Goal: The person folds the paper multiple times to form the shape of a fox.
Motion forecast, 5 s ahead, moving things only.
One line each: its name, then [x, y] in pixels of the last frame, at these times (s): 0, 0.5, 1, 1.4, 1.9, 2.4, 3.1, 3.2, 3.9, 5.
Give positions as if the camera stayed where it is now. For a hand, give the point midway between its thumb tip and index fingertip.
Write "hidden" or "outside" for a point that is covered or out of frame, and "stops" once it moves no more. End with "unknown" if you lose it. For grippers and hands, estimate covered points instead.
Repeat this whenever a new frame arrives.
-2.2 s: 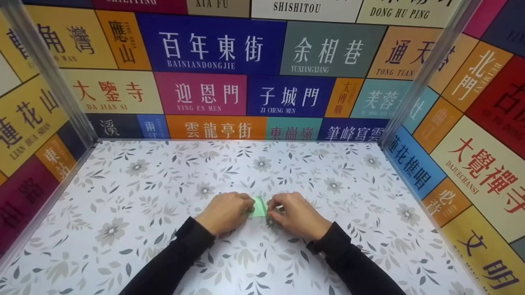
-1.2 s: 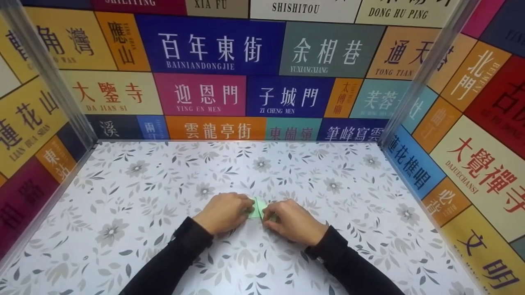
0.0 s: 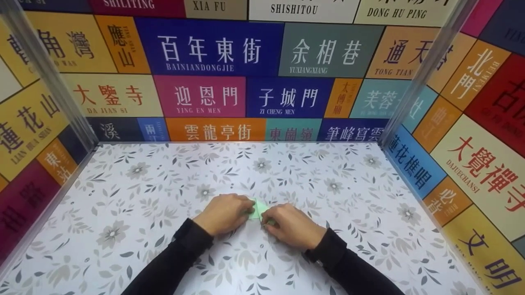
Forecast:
light green origami paper: [258, 211] [258, 211] [259, 212] [260, 212] [261, 213] [265, 216] stops
right hand: [268, 222] [268, 222] [269, 223] [269, 223] [268, 225] [279, 205] [276, 210] [276, 211] [275, 211] [272, 198]

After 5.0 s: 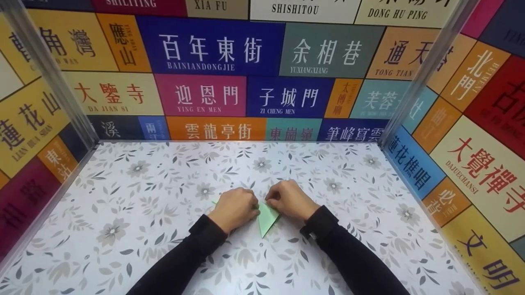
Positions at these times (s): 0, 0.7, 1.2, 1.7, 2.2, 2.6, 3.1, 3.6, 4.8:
right hand: [272, 197] [265, 195] [265, 196] [270, 198] [274, 200] [278, 204] [284, 207] [286, 209] [276, 196]

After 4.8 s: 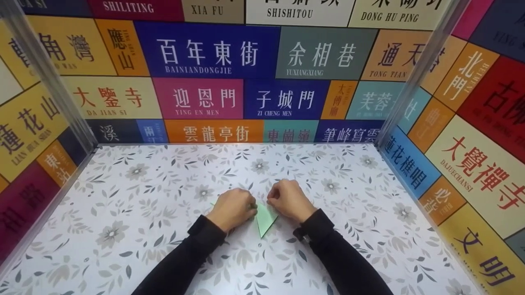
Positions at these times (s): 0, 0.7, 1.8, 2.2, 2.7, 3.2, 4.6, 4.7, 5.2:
light green origami paper: [264, 217] [268, 213] [253, 205] [252, 205] [252, 205] [252, 205] [259, 206] stops
left hand: [259, 205] [263, 199] [241, 192] [234, 193] [233, 193] [235, 189] [252, 201] [254, 202] [256, 208]

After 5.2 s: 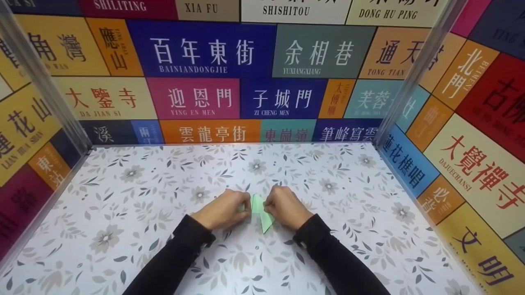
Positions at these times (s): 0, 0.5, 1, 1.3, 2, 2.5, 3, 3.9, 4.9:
left hand: [253, 209] [258, 213] [262, 214] [261, 216] [258, 213] [258, 213] [259, 215] stops

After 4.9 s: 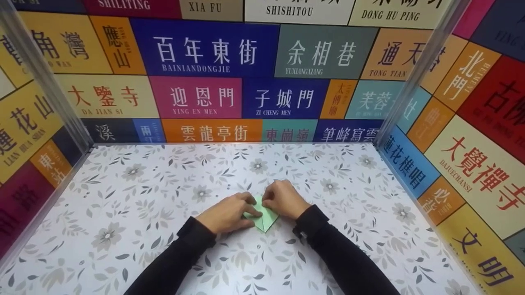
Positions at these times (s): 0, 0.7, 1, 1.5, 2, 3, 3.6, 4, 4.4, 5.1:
left hand: [262, 216] [261, 215] [258, 208] [256, 191] [260, 189] [258, 192] [254, 196] [250, 200] [247, 204] [243, 208]

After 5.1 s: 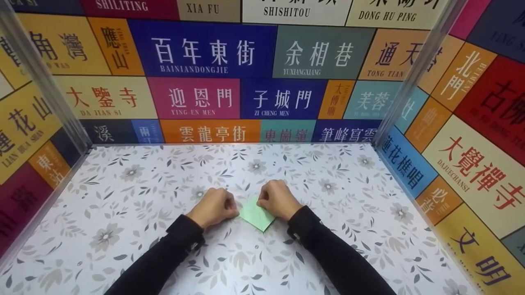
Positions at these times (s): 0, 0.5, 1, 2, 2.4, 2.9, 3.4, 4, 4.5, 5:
light green origami paper: [258, 214] [258, 214] [258, 214] [260, 214] [260, 215] [260, 215] [260, 217] [261, 211] [259, 202] [255, 187]
left hand: [241, 209] [241, 209] [245, 207] [252, 203] [251, 203] [251, 205] [252, 206] [252, 205] [249, 195] [244, 186]
right hand: [264, 198] [265, 198] [264, 198] [269, 199] [269, 199] [266, 201] [267, 202] [267, 198] [265, 188] [267, 179]

